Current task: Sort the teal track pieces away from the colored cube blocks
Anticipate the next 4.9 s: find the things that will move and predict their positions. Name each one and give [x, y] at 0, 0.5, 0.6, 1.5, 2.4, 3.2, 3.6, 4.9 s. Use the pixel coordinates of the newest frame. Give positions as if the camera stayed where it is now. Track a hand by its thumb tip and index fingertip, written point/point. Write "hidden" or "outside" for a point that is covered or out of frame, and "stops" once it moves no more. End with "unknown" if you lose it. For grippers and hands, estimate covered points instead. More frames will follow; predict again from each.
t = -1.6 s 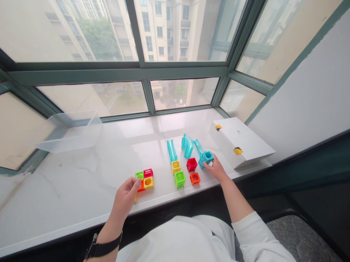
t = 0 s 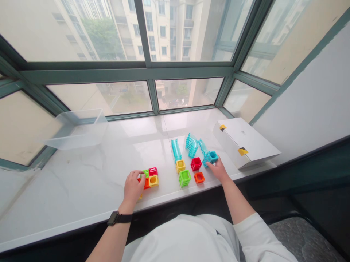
yellow cube block: [141, 196] [141, 196] [141, 196] [141, 196] [141, 196] [144, 194] [148, 194] [151, 184]
left hand: [143, 175]/[144, 174] [143, 175]/[144, 175] [143, 175]/[144, 175] [143, 175]/[144, 175] [144, 175]/[146, 174] [146, 174]/[145, 176] [146, 174]/[145, 175] [148, 181]/[157, 177]
right hand: [207, 162]/[211, 156] [207, 162]/[211, 157] [207, 162]/[211, 157] [215, 162]/[224, 150] [152, 196]/[147, 194] [153, 199]/[148, 197] [157, 194]/[154, 195] [163, 185]/[159, 178]

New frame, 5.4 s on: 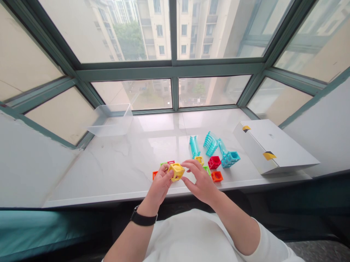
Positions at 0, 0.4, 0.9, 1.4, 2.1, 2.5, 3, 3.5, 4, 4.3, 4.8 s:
yellow cube block: [176, 172] [180, 178] [189, 172] [216, 151] [202, 154] [200, 158] stops
left hand: [173, 170]/[173, 168] [179, 176]/[176, 170] [182, 168]/[180, 168] [193, 166]/[191, 157] [196, 168]/[195, 158] [196, 167]/[196, 159] [196, 167]/[196, 159] [196, 168]/[195, 159] [195, 168]/[196, 159] [195, 169]/[196, 159] [164, 160]/[165, 156]
right hand: [185, 177]/[180, 166] [186, 182]/[176, 170] [196, 175]/[188, 166] [216, 157]/[218, 145] [205, 159]/[201, 149] [204, 162]/[200, 152] stops

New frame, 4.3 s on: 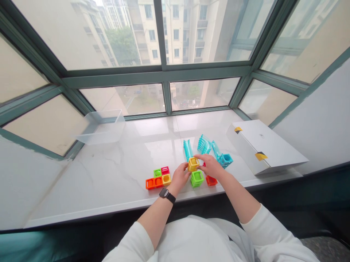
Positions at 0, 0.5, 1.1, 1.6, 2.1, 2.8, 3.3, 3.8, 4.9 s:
left hand: [190, 173]/[190, 164] [158, 167]/[158, 162] [159, 169]/[161, 171] [159, 169]/[161, 171] [161, 169]/[161, 171] [163, 171]/[162, 172] [163, 171]/[162, 171] [165, 174]/[168, 172] [173, 181]/[172, 174]
right hand: [197, 167]/[193, 157] [197, 167]/[193, 157] [198, 167]/[193, 156] [200, 158]/[196, 150] [171, 184]/[167, 180] [174, 185]/[170, 184] [174, 180]/[170, 180] [177, 179]/[174, 179] [173, 187]/[171, 173]

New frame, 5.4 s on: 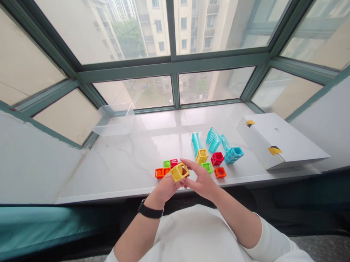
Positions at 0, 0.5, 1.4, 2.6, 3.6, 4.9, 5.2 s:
yellow cube block: [179, 172] [184, 172] [217, 146] [205, 149] stops
left hand: [186, 173]/[186, 173] [188, 174]/[189, 171] [190, 160]/[187, 153] [202, 159]/[200, 148] [202, 159]/[201, 151] [170, 164]/[170, 162] [170, 165]/[171, 162]
right hand: [184, 179]/[180, 160] [188, 176]/[184, 162] [216, 150]/[222, 138] [207, 154]/[207, 144] [207, 156]/[205, 146] [218, 150]/[217, 140] [186, 165]/[181, 156]

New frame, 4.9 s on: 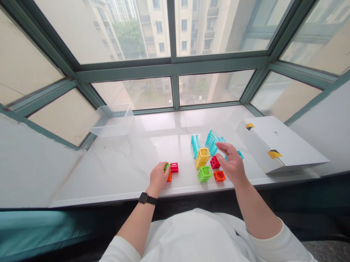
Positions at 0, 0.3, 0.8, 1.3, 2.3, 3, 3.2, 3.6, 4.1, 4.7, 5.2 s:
red cube block: [174, 167] [174, 167] [176, 172] [181, 168] [194, 171] [196, 170] [198, 170] [207, 171] [233, 167] [225, 164] [219, 157]
left hand: [169, 166]/[169, 165] [169, 167]/[170, 165] [171, 168]/[171, 167] [170, 166]/[170, 166] [189, 175]/[189, 166] [192, 175]/[188, 165] [195, 174]/[192, 163] [206, 178]/[203, 165] [227, 180]/[230, 167] [172, 163]/[171, 161] [172, 164]/[173, 165]
right hand: [218, 154]/[217, 144] [185, 169]/[180, 159] [179, 176]/[174, 168] [186, 172]/[182, 162] [197, 177]/[197, 164] [199, 175]/[198, 161] [203, 175]/[200, 162] [207, 178]/[210, 165] [229, 174]/[236, 159] [223, 169]/[226, 155] [217, 162]/[219, 149]

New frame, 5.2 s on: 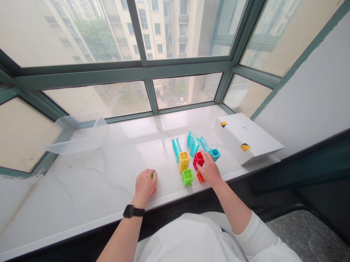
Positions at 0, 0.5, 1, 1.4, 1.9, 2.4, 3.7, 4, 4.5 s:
left hand: [154, 173]/[156, 173] [154, 173]/[156, 174] [154, 173]/[156, 174] [154, 174]/[156, 174] [154, 173]/[156, 174] [154, 173]/[156, 174] [146, 171]/[149, 168] [152, 174]/[154, 174] [153, 173]/[155, 173]
right hand: [199, 163]/[199, 150] [199, 163]/[199, 150] [198, 163]/[199, 150] [198, 163]/[199, 151] [197, 163]/[200, 151] [198, 163]/[199, 151] [162, 188]/[154, 184] [161, 188]/[158, 188] [165, 187]/[163, 188]

